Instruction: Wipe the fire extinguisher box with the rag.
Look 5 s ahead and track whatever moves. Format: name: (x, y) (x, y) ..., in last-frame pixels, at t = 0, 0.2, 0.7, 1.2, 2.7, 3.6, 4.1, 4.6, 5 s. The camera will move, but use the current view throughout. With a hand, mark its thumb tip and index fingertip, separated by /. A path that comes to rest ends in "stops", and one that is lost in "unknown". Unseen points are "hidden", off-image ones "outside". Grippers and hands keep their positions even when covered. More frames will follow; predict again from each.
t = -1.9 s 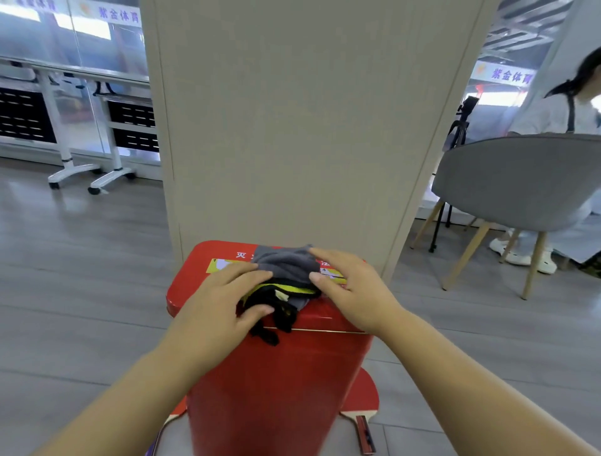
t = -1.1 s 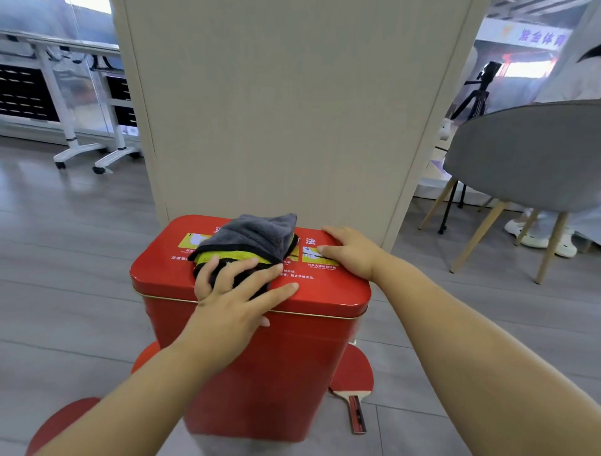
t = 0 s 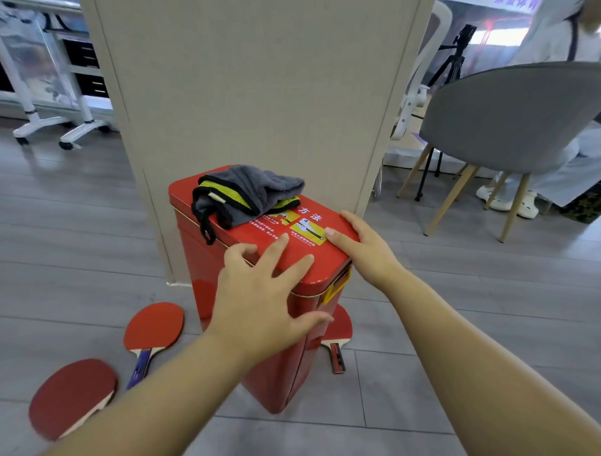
grey and yellow rag: (244, 192) (244, 192) (244, 192) (244, 192) (209, 241) (228, 321) (114, 345) (181, 341) (213, 359)
red fire extinguisher box: (263, 282) (264, 283) (260, 293) (212, 302) stops
left hand: (325, 313)/(302, 262) (330, 302)/(307, 245) (274, 320)/(265, 267) (150, 329)/(172, 265) (82, 313)/(145, 268) (91, 287)/(121, 279) (91, 286)/(116, 280) (105, 310)/(111, 286) (106, 310)/(114, 283)
right hand: (325, 227)/(340, 208) (325, 225)/(341, 208) (305, 252)/(328, 221) (229, 279)/(269, 268) (182, 242)/(205, 223) (203, 355)/(234, 315) (131, 359)/(120, 348) (209, 365)/(191, 341) (203, 377)/(220, 352)

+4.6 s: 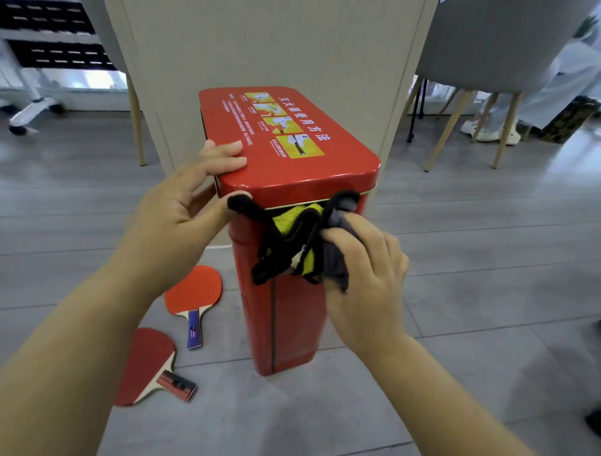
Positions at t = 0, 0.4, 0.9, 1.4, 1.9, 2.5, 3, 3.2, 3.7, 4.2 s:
grey and yellow rag: (300, 240) (327, 260) (261, 300) (316, 280) (257, 314) (307, 298) (262, 316) (263, 318) (313, 304) (278, 323)
left hand: (248, 190)/(249, 161) (244, 193)/(248, 161) (236, 196)/(248, 163) (270, 223)/(231, 159) (269, 248)/(218, 188) (265, 259)/(232, 208) (263, 260)/(235, 210) (263, 260)/(232, 210) (268, 278)/(235, 225) (267, 280)/(233, 230)
right hand: (333, 261)/(327, 227) (317, 282)/(341, 246) (272, 304)/(254, 298) (329, 290)/(316, 272) (265, 321)/(246, 320) (330, 311)/(322, 285) (258, 351)/(244, 322) (263, 334)/(246, 328) (319, 320)/(326, 299) (280, 328)/(275, 317)

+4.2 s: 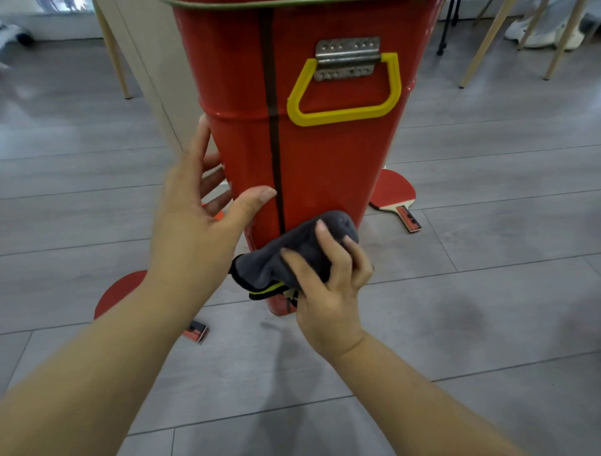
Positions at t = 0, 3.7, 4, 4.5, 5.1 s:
grey and yellow rag: (291, 256) (258, 326) (285, 337) (377, 246) outside
left hand: (269, 185)/(214, 114) (278, 236)/(250, 199) (266, 275)/(251, 239) (213, 78)/(213, 79) unknown
right hand: (294, 258)/(287, 246) (279, 325)/(269, 312) (309, 331)/(293, 321) (439, 219)/(414, 185) outside

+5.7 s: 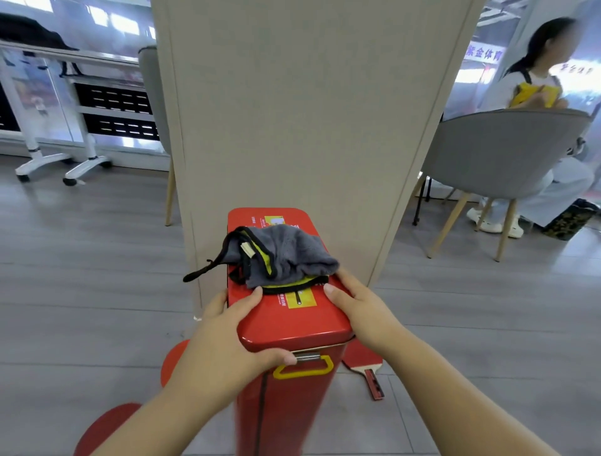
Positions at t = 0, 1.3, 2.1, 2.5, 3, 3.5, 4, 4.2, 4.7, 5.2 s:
red fire extinguisher box: (286, 334) (263, 344) (271, 343) (274, 341) (280, 323) (286, 299) (287, 296) (288, 296) (295, 286) (293, 286)
left hand: (300, 368)/(263, 280) (200, 352)/(212, 294) (301, 362)/(204, 312) (306, 368)/(208, 309) (259, 339)/(200, 271) (242, 279)/(218, 222) (237, 276)/(223, 231) (233, 276)/(222, 239) (244, 213)/(236, 215) (237, 223)/(230, 215)
right hand: (319, 282)/(321, 261) (273, 327)/(309, 293) (334, 249)/(340, 228) (335, 252)/(336, 231) (353, 252)/(360, 236) (353, 244)/(366, 233) (345, 243)/(358, 229) (350, 244)/(362, 228) (350, 240)/(366, 227) (344, 232)/(362, 219)

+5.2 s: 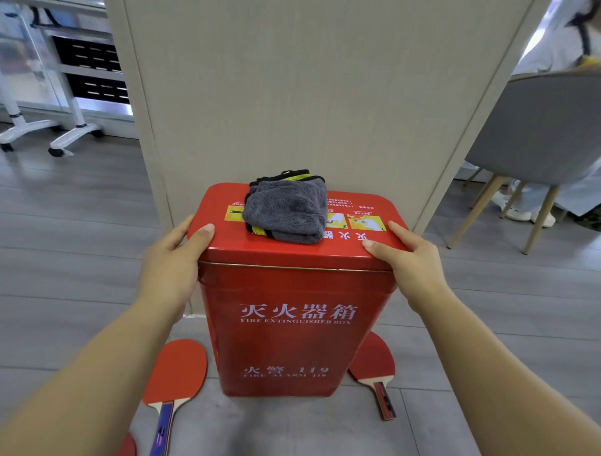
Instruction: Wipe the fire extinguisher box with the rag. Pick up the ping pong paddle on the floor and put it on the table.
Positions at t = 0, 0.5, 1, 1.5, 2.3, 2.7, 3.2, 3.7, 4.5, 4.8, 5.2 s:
red fire extinguisher box: (294, 291) (291, 282) (294, 277) (296, 268) (294, 282) stops
red paddle with red-black handle: (128, 446) (128, 446) (128, 446) (128, 446) (128, 446) (128, 446) outside (158, 380) (189, 393) (195, 399) (198, 402)
orange-red paddle with blue handle: (176, 374) (176, 374) (176, 374) (176, 374) (176, 374) (176, 374) (176, 374) (176, 374) (208, 362) hidden hidden
left hand: (213, 224)/(206, 210) (233, 209)/(221, 198) (225, 206)/(222, 193) (226, 199)/(221, 192) outside outside outside (157, 430)/(147, 440) (199, 447)/(186, 450) outside outside
right hand: (364, 239)/(388, 218) (378, 229)/(392, 210) (366, 222)/(385, 205) (370, 220)/(395, 209) (243, 413)/(251, 403) outside outside (250, 453)/(254, 444) (315, 430)/(321, 425) (369, 411)/(376, 396) (381, 406)/(386, 395)

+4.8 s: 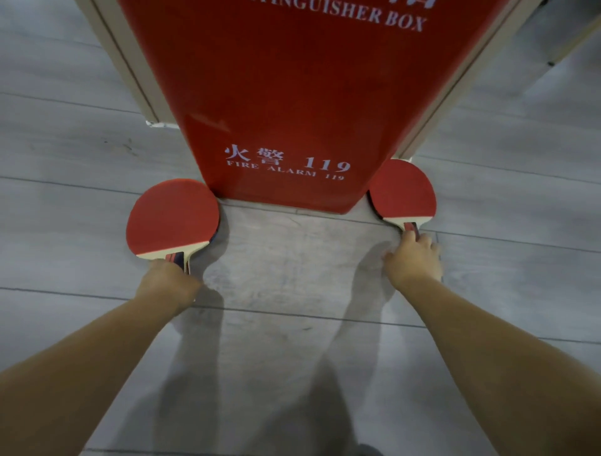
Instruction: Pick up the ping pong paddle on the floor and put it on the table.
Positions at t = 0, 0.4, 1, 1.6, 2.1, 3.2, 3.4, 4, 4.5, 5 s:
red paddle with red-black handle: (173, 222) (173, 225) (173, 250) (117, 213) hidden hidden hidden hidden hidden hidden
red paddle with red-black handle: (402, 194) (401, 195) (404, 263) hidden hidden hidden hidden hidden hidden hidden
left hand: (192, 279)/(176, 280) (203, 285)/(191, 289) (157, 329)/(156, 329) unknown
right hand: (394, 251)/(406, 236) (409, 248)/(417, 237) (400, 307)/(402, 312) unknown

